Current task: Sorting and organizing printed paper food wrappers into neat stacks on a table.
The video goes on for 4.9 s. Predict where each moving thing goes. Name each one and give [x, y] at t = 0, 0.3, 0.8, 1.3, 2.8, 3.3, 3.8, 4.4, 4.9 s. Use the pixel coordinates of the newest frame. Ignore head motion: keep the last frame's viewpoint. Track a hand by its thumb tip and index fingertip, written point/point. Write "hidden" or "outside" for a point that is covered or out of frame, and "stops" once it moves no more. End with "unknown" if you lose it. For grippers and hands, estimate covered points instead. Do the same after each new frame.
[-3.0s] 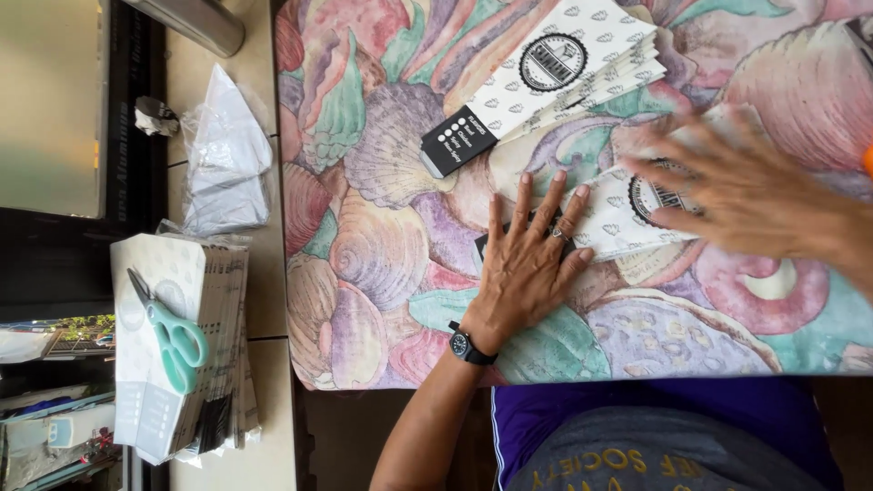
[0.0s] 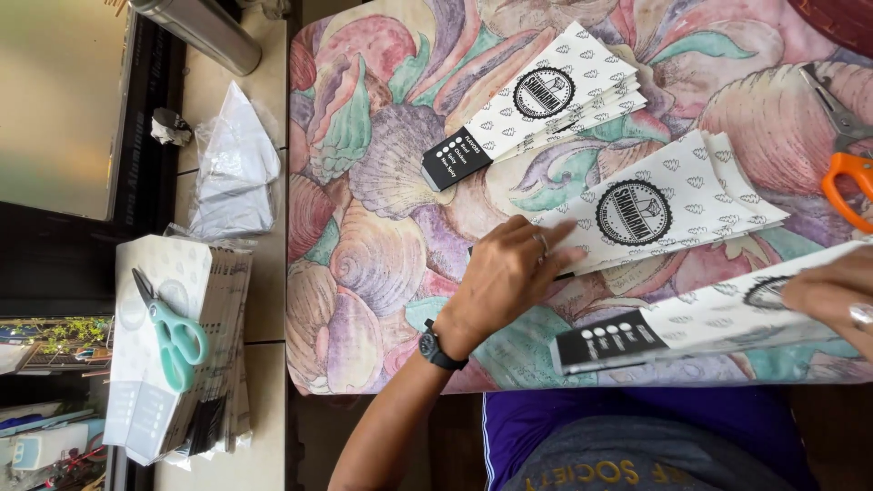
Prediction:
bundle of printed paper wrappers: hidden [684, 301] [677, 328] [745, 404] [658, 297] [686, 351] [675, 335] [658, 313] [696, 378]
printed shawarma paper wrapper: hidden hidden [636, 277] [612, 198] [618, 203] hidden hidden hidden hidden
printed shawarma paper wrapper: hidden hidden hidden hidden [635, 267] [632, 212] [632, 201] [623, 199] hidden
printed shawarma paper wrapper: hidden hidden hidden hidden hidden hidden hidden [642, 266] [641, 223]
left hand: [580, 258]/[573, 242] [618, 294]/[610, 286] [597, 269]/[593, 267] [548, 194]/[539, 202] [606, 294]/[591, 291] [551, 196]/[545, 193] [587, 234]/[557, 248] [612, 298]/[600, 294] [531, 189]/[525, 190]

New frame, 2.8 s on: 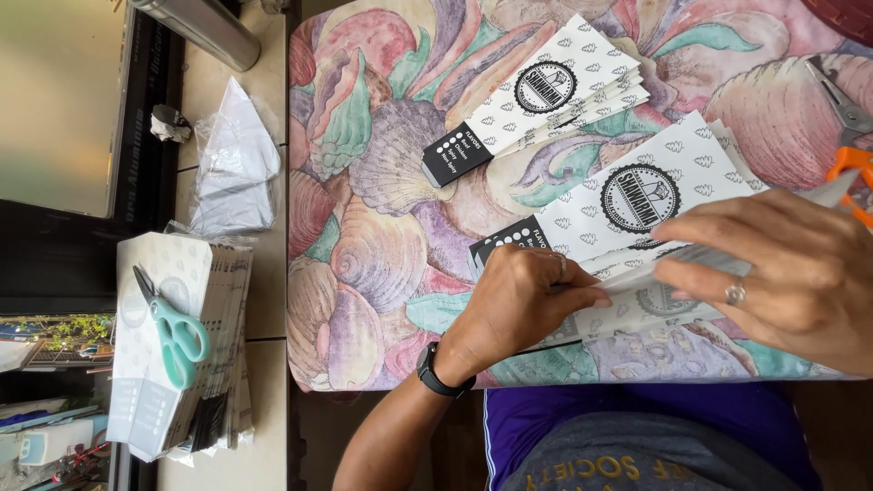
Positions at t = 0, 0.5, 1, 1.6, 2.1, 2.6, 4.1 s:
bundle of printed paper wrappers: [662, 300] [691, 354] [679, 339] [662, 316] [700, 381] [763, 401] [714, 328]
printed shawarma paper wrapper: [638, 270] [635, 214] [635, 202] [626, 201] hidden hidden hidden
printed shawarma paper wrapper: hidden hidden hidden [646, 269] [644, 225] [647, 222] [638, 214]
left hand: [609, 297]/[594, 294] [552, 198]/[547, 195] [589, 236]/[559, 250] [615, 300]/[603, 296] [532, 190]/[527, 191] [554, 214]/[560, 221] [569, 246]/[563, 201]
right hand: [699, 271]/[663, 265] [783, 426]/[757, 409] unknown

